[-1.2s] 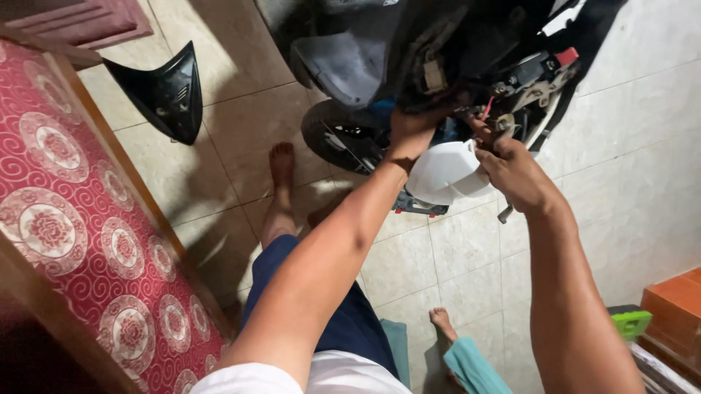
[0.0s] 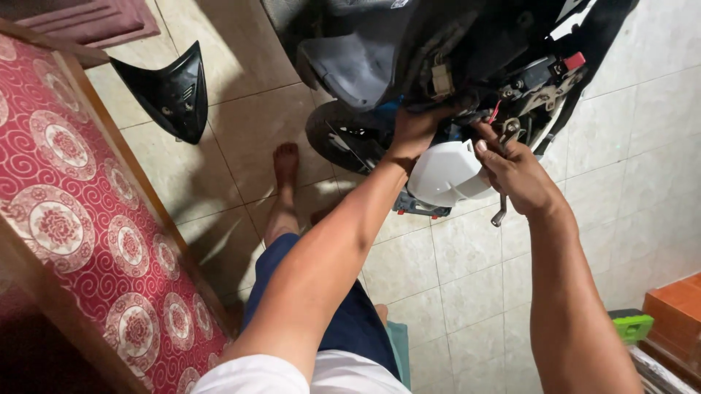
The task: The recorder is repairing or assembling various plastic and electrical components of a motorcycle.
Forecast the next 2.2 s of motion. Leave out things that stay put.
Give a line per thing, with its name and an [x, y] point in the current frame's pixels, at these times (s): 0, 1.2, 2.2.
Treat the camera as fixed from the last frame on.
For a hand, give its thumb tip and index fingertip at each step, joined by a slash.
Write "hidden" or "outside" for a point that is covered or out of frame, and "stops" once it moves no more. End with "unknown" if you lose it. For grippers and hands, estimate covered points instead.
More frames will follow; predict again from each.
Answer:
metal wrench: [505, 173] [520, 173] hidden
right hand: [477, 145]/[470, 125] [478, 142]/[468, 128] [486, 136]/[480, 112]

